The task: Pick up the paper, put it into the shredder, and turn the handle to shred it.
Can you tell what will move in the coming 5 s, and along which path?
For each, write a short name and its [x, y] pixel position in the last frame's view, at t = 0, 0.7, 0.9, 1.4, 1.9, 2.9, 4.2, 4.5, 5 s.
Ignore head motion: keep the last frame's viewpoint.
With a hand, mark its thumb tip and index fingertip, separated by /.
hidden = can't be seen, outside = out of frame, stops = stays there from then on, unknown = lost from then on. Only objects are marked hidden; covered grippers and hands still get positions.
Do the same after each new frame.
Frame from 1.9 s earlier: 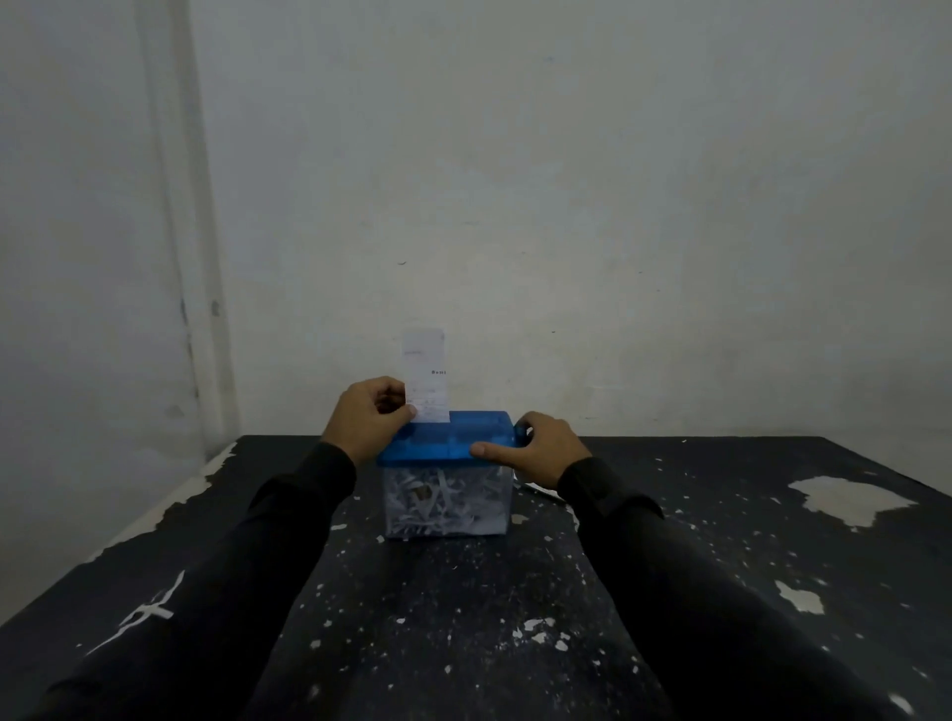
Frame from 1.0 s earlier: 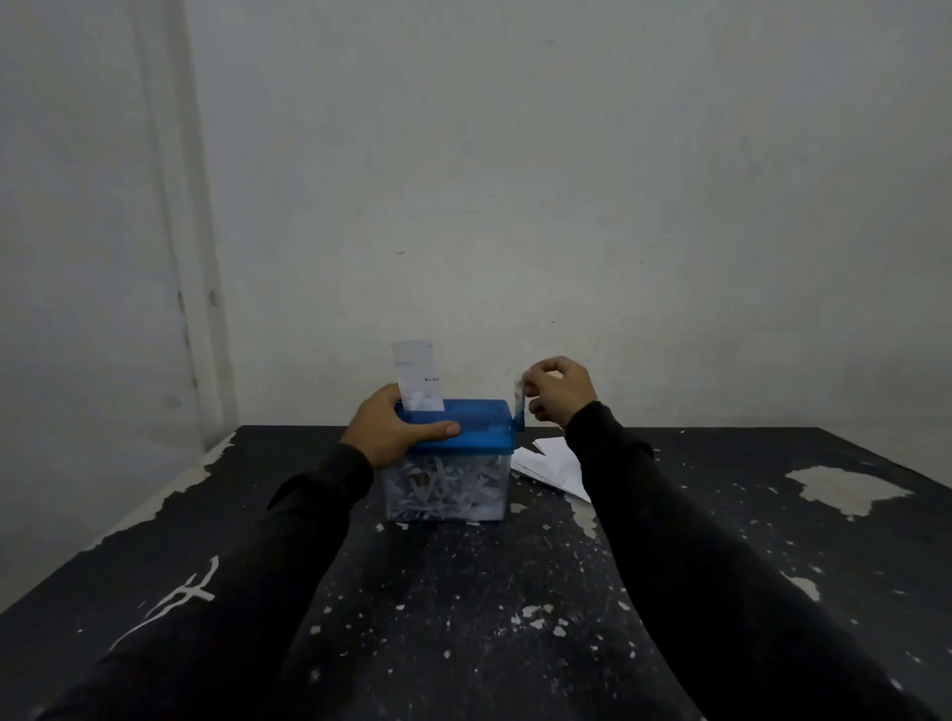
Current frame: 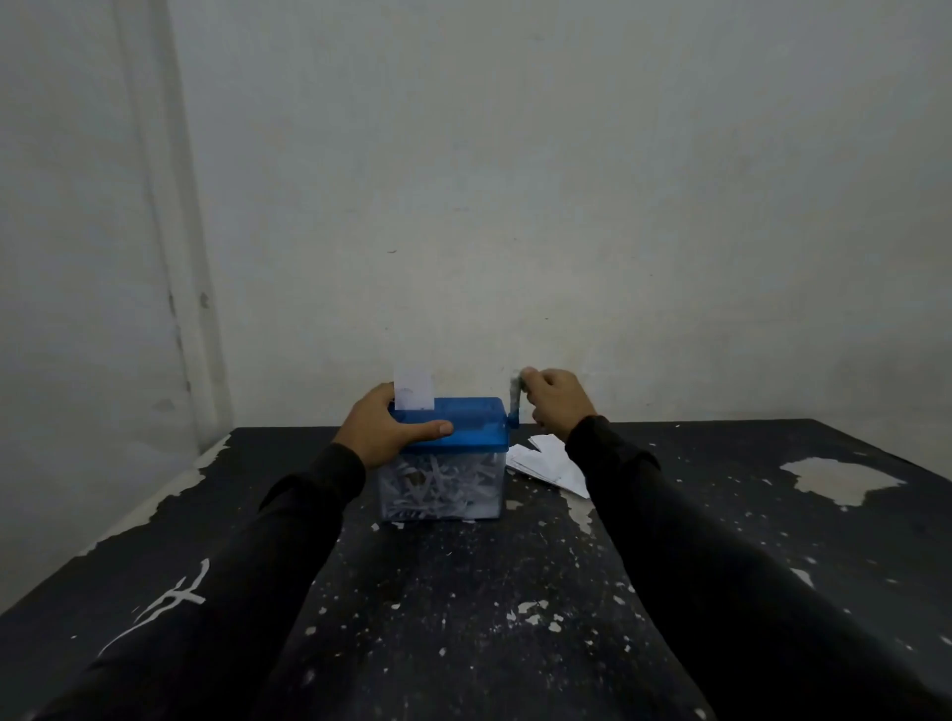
white paper slip: hidden hidden hidden hidden [559, 462] [569, 467] [479, 384] [457, 390] [455, 357]
shredder crank handle: [516, 395] [521, 423] [518, 396] [518, 445] [520, 456] stops
left hand: [449, 427]/[422, 395] [449, 429]/[422, 403] [447, 429]/[422, 402] [448, 427]/[422, 396] [447, 425]/[421, 397] [449, 424]/[423, 397] [444, 378]/[447, 368] [425, 401]/[409, 413] [422, 381]/[416, 383]
right hand: [523, 368]/[527, 392] [534, 412]/[531, 437] [528, 377]/[520, 401] [523, 443]/[529, 465] [556, 489]/[573, 475] [581, 499]/[598, 477] [499, 392]/[502, 375] [487, 401]/[484, 384] [480, 348]/[500, 328]

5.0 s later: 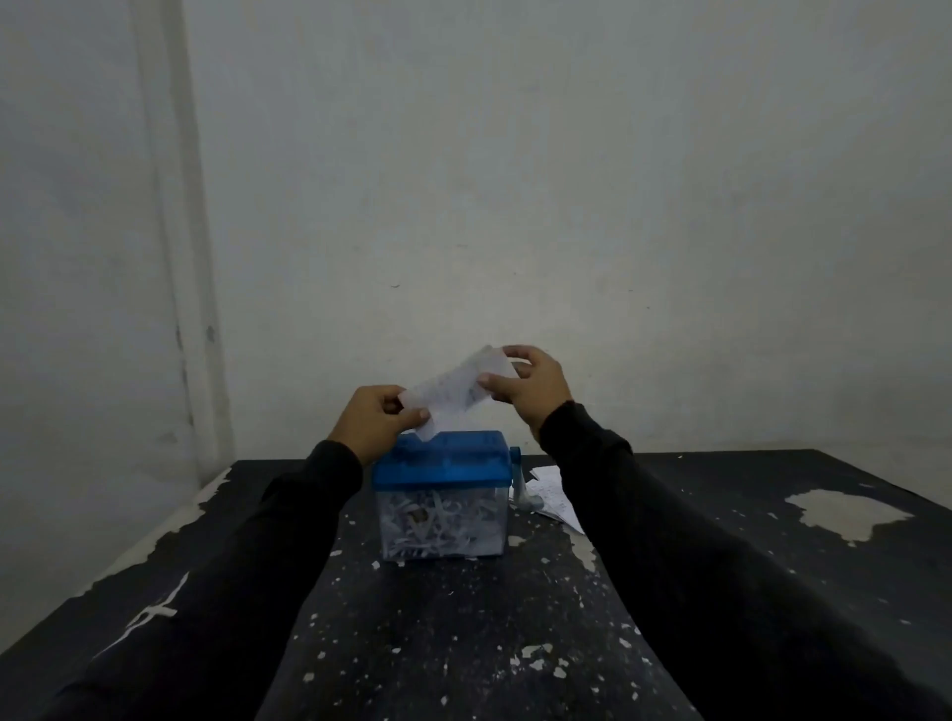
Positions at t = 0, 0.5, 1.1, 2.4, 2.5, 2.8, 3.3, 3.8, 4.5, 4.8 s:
white paper slip: [457, 391] [457, 358] [434, 388] [424, 397] [422, 398] [422, 400] [421, 402] [422, 406] [425, 436] [425, 436]
shredder crank handle: [522, 489] [522, 489] [522, 489] [522, 489] [522, 489] hidden hidden hidden [526, 470] [527, 462]
left hand: [424, 416]/[418, 417] [437, 394]/[431, 383] [419, 408]/[422, 413] [419, 421]/[408, 440] [413, 423]/[409, 439] [413, 427]/[412, 443] [404, 425]/[396, 442] [416, 430]/[414, 431] [455, 461]/[427, 417] [456, 461]/[428, 420]
right hand: [481, 383]/[501, 362] [457, 397]/[452, 382] [440, 408]/[443, 394] [457, 419]/[472, 413] [477, 426]/[496, 423] [486, 474]/[504, 447] [487, 457]/[501, 434] [491, 456]/[507, 429] [527, 496]/[519, 455] [528, 481]/[516, 455]

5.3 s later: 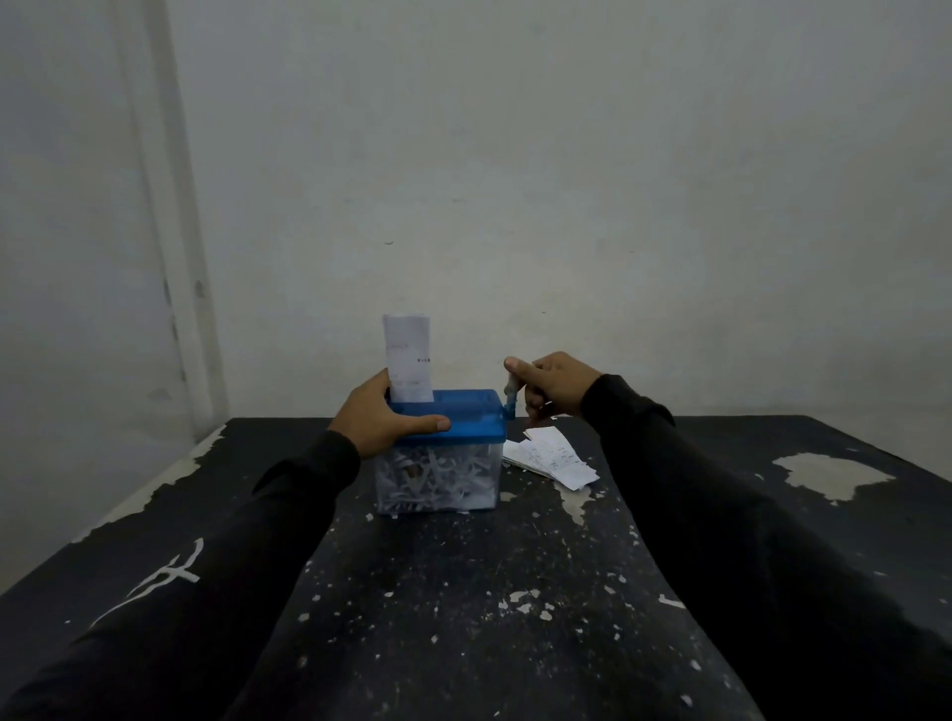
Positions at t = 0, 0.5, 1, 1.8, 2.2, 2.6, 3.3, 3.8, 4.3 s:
shredder crank handle: [512, 391] [508, 390] [512, 410] [518, 430] [522, 438] [513, 393] [514, 444] [515, 396] [513, 411]
left hand: [446, 421]/[422, 381] [451, 419]/[425, 378] [448, 415]/[429, 399] [451, 419]/[426, 391] [450, 401]/[433, 395] [440, 409]/[429, 395] [443, 408]/[430, 404] [446, 408]/[423, 422] [444, 407]/[427, 393]
right hand: [504, 362]/[511, 398] [498, 357]/[513, 369] [509, 402]/[507, 422] [518, 431]/[524, 466] [513, 454]/[508, 428] [504, 364]/[515, 396] [523, 433]/[518, 469] [518, 361]/[519, 399] [507, 392]/[513, 416]

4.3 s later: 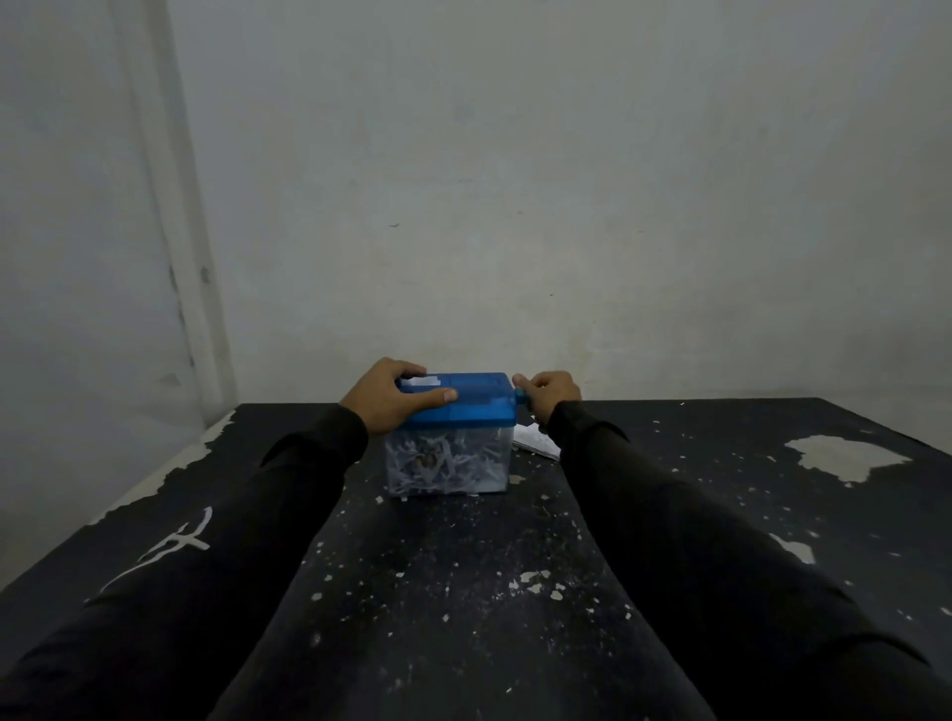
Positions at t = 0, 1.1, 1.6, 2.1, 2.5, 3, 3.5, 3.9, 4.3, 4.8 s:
white paper slip: hidden [571, 442] [568, 439] [586, 439] [607, 398] [556, 317] [448, 330] [421, 323] [427, 332] [436, 335]
shredder crank handle: [522, 394] [528, 365] [528, 368] [528, 368] [528, 368] [528, 368] [528, 368] [528, 368] [526, 366] [525, 408]
left hand: [453, 391]/[435, 377] [456, 392]/[431, 377] [457, 394]/[432, 377] [455, 394]/[434, 377] [456, 392]/[433, 377] [470, 361]/[450, 314] [421, 349]/[423, 349] [404, 347]/[401, 351] [408, 363]/[406, 368] [423, 373]/[415, 374]
right hand: [515, 375]/[522, 400] [539, 333]/[557, 350] [566, 451]/[593, 451] [601, 445]/[612, 443] [611, 414]/[610, 424] [583, 343]/[584, 332] [506, 323]/[507, 308] [531, 348]/[528, 340] [532, 355]/[531, 349] [527, 397]/[525, 421]

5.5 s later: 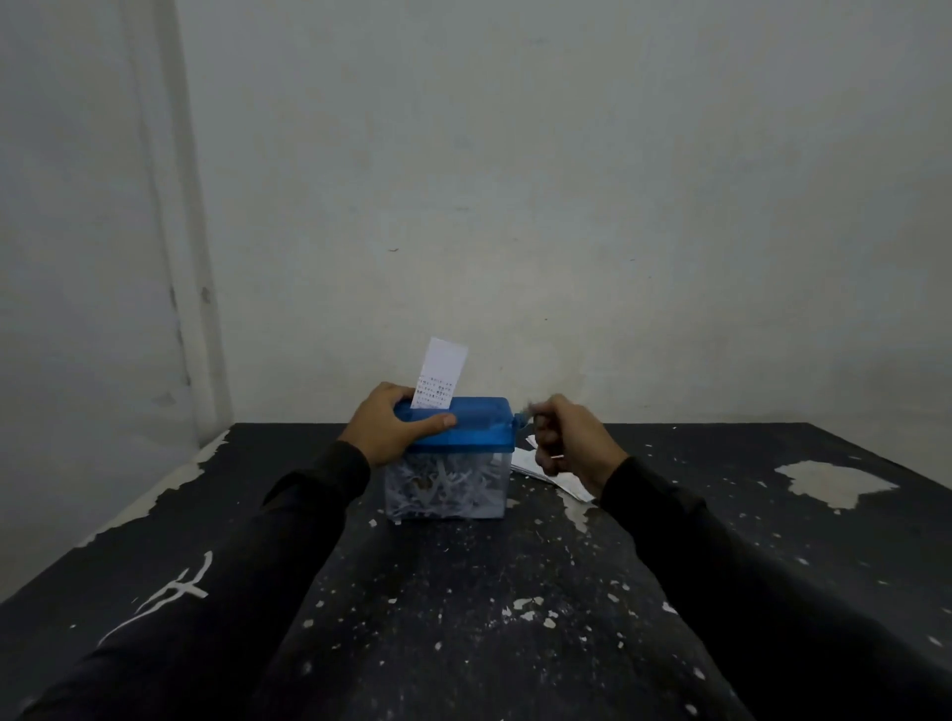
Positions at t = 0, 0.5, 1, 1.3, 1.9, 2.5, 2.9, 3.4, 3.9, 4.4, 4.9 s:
white paper slip: hidden hidden hidden hidden hidden hidden hidden hidden [576, 467] [588, 460] [599, 406]
shredder crank handle: [525, 419] [521, 423] [529, 434] [524, 397] [529, 444] [527, 426] [527, 404] [529, 430] [531, 456] stops
right hand: [540, 403]/[537, 427] [525, 418]/[522, 436] [545, 433]/[544, 458] [530, 360]/[537, 379] [540, 439]/[548, 481] [544, 414]/[539, 445] [531, 360]/[540, 388] [528, 427]/[539, 446] [571, 489]/[604, 481] [610, 464]/[611, 481] [614, 429]/[609, 429]

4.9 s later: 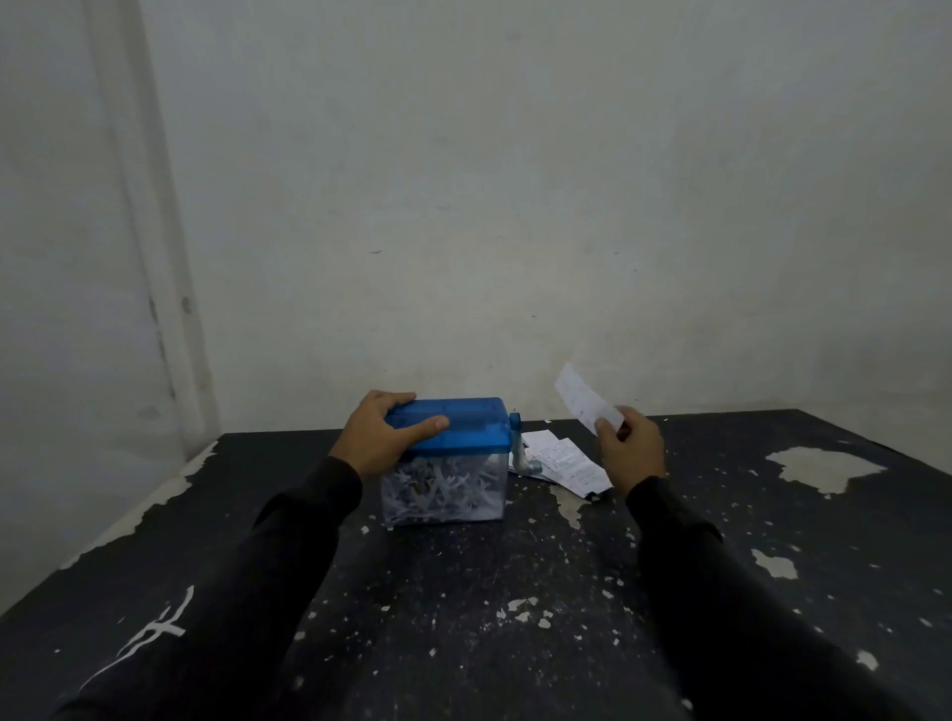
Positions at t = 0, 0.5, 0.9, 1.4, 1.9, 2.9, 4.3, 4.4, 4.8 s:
white paper slip: [588, 401] [478, 364] [427, 357] [410, 365] [418, 372] [422, 403] stops
shredder crank handle: [522, 455] [522, 455] [522, 455] hidden hidden [520, 430] [522, 407] [518, 401] [518, 419]
left hand: [444, 419]/[417, 398] [439, 381]/[430, 355] [416, 388]/[415, 392] [407, 393]/[405, 400] [417, 403]/[407, 408] [452, 430]/[428, 394] [453, 436]/[414, 413] stops
right hand: [603, 423]/[598, 423] [523, 357]/[515, 343] [461, 339]/[457, 317] [484, 412]/[501, 397] [482, 419]/[501, 393] [521, 424]/[523, 444] [538, 388]/[533, 408] [529, 377]/[533, 397] [516, 407]/[522, 426]

